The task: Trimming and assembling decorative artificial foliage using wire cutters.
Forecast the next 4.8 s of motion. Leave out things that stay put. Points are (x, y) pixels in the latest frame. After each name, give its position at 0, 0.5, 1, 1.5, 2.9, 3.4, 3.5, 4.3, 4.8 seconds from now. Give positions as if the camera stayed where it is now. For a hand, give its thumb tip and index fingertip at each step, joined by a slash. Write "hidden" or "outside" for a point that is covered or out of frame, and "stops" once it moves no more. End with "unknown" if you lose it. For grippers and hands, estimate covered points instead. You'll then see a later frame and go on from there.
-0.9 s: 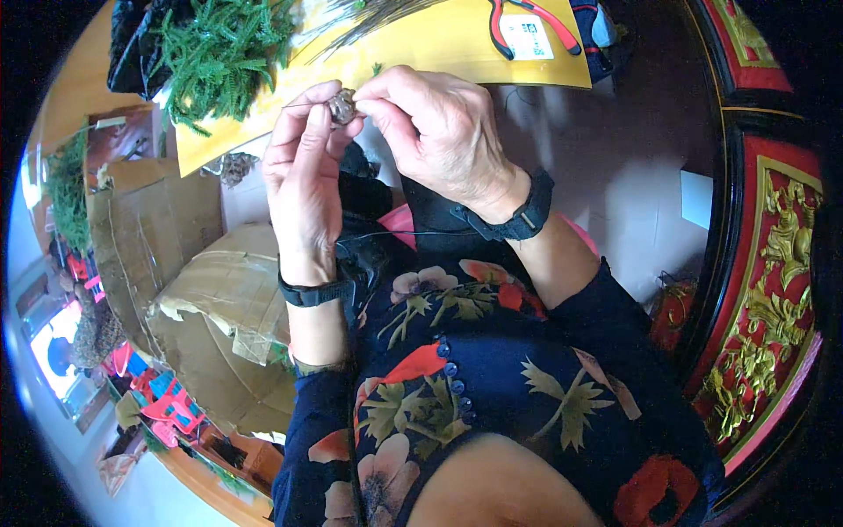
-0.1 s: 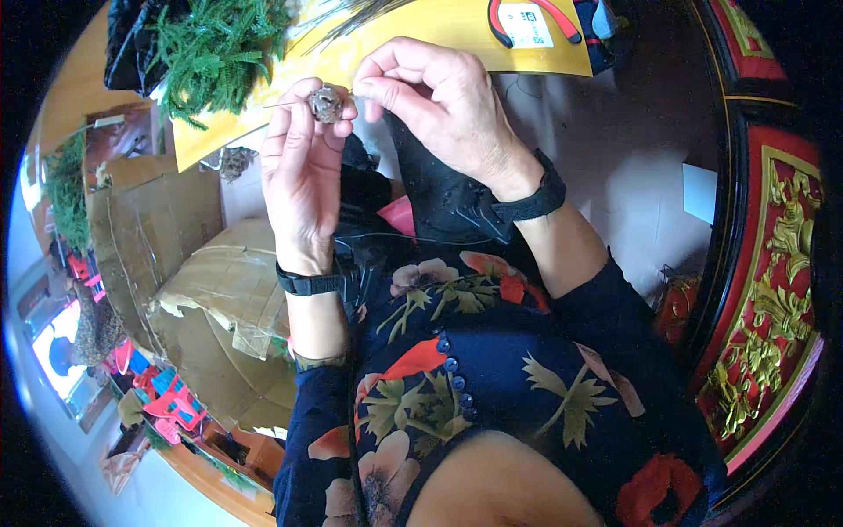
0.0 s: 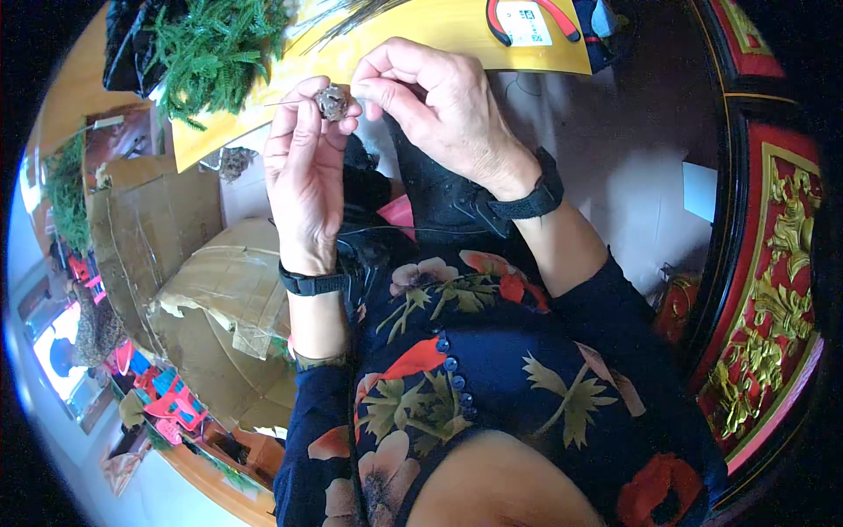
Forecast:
small brown pine cone with wire stem: (331, 103) (345, 117) (344, 142) (346, 132) (338, 140) (332, 158) (334, 155) (333, 153) (335, 106)
left hand: (296, 109)/(319, 81) (304, 114)/(335, 92) (309, 127)/(336, 107) (331, 118)/(327, 94) (330, 125)/(349, 133) (324, 149)/(348, 154) (326, 147)/(348, 148) (321, 149)/(343, 155) (349, 108)/(349, 110)
right hand: (370, 86)/(362, 84) (377, 81)/(372, 74) (373, 104)/(365, 99) (364, 107)/(356, 101) (360, 117)/(350, 105) (352, 127)/(342, 125) (349, 126)/(343, 124) (350, 136)/(331, 120) (353, 83)/(350, 88)

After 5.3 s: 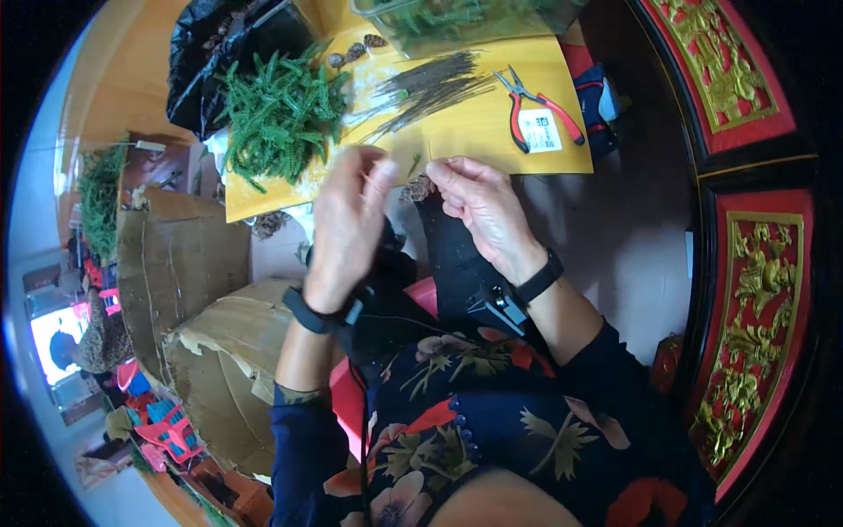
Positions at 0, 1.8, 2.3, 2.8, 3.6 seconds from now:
small brown pine cone with wire stem: (420, 188) (410, 197) (407, 198) (409, 197) (432, 176)
green artificial fir sprig: hidden (259, 73) (277, 85) (241, 59) (321, 101)
left hand: (388, 164)/(376, 166) (237, 68)/(234, 62) (257, 94)/(262, 77) (220, 63)/(214, 51) (293, 91)/(311, 84)
right hand: (436, 168)/(427, 172) (422, 178)/(416, 182) (420, 179)/(414, 181) (421, 178)/(416, 182) (451, 155)/(440, 151)

